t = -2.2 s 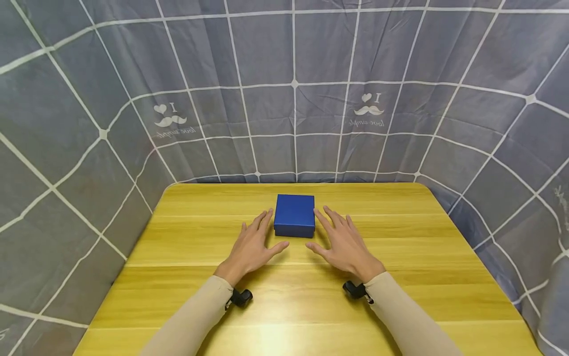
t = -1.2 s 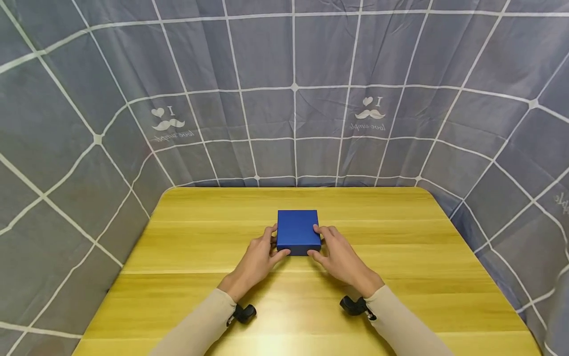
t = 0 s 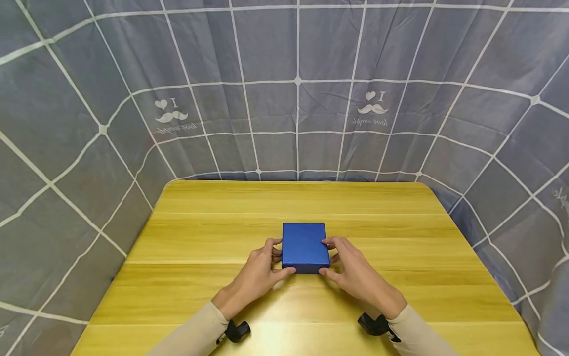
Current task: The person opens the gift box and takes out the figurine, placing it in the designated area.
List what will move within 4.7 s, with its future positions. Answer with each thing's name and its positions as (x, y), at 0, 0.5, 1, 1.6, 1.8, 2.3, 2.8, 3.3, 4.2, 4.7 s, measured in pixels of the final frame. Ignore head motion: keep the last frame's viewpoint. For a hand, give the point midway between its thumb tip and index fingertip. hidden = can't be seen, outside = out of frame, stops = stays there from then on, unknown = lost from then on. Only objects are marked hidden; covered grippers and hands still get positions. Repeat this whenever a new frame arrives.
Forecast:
blue box lid with white lining: (305, 244) (305, 245) (305, 244) (307, 245) (306, 244) (307, 245) (307, 243) (307, 240) (293, 227) (276, 219)
left hand: (286, 254) (285, 245) (286, 246) (289, 245) (289, 246) (289, 246) (289, 244) (289, 241) (276, 225) (257, 212)
right hand: (318, 258) (319, 247) (317, 246) (319, 245) (318, 246) (319, 246) (319, 244) (320, 241) (306, 221) (291, 214)

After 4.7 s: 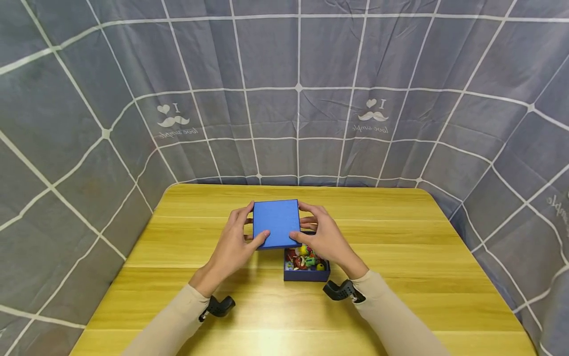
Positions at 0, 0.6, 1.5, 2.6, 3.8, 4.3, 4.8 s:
blue box lid with white lining: (276, 223) (255, 219) (244, 217) (243, 222) stops
left hand: (257, 217) (237, 208) (226, 224) (233, 232) (273, 246) (286, 251) (292, 252)
right hand: (291, 218) (271, 214) (253, 230) (253, 234) (274, 240) (288, 249) (298, 251)

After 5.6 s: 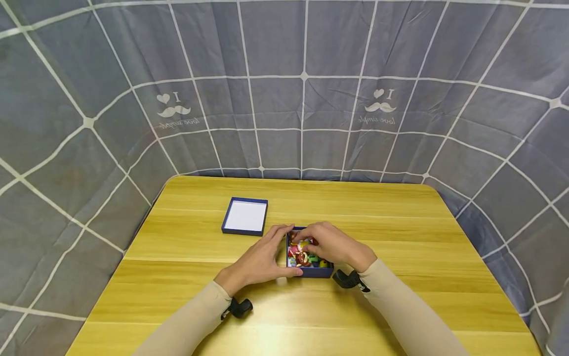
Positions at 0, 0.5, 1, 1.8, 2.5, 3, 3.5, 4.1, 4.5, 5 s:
pink, white and yellow figurine with red top: (300, 247) (300, 247) (302, 246) (307, 237) (319, 226) (338, 215) (349, 217) stops
right hand: (295, 247) (295, 249) (298, 247) (305, 242) (315, 227) (332, 217) (341, 220) stops

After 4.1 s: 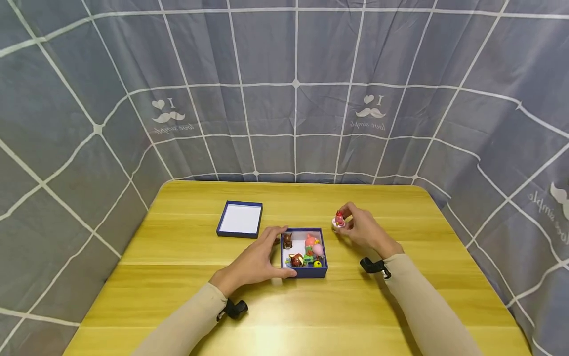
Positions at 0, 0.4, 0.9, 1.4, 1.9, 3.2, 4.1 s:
right hand: (335, 223) (333, 225) (335, 226) (338, 223) (298, 250) (289, 261) (285, 254)

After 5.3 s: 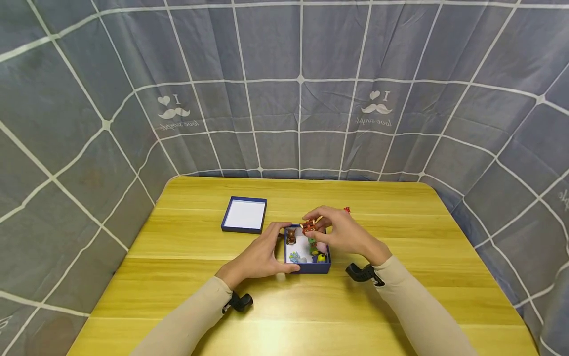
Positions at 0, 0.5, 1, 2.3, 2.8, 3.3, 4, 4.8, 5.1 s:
red-brown figurine with gold horns and green base: (310, 230) (318, 226) (331, 221) (362, 216) stops
right hand: (303, 230) (312, 227) (324, 221) (360, 216) (356, 217) stops

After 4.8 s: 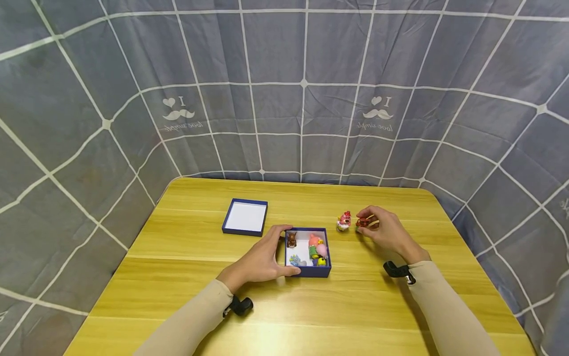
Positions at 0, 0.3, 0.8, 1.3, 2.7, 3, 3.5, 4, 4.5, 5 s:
right hand: (356, 224) (355, 223) (356, 220) (350, 218) (293, 240) stops

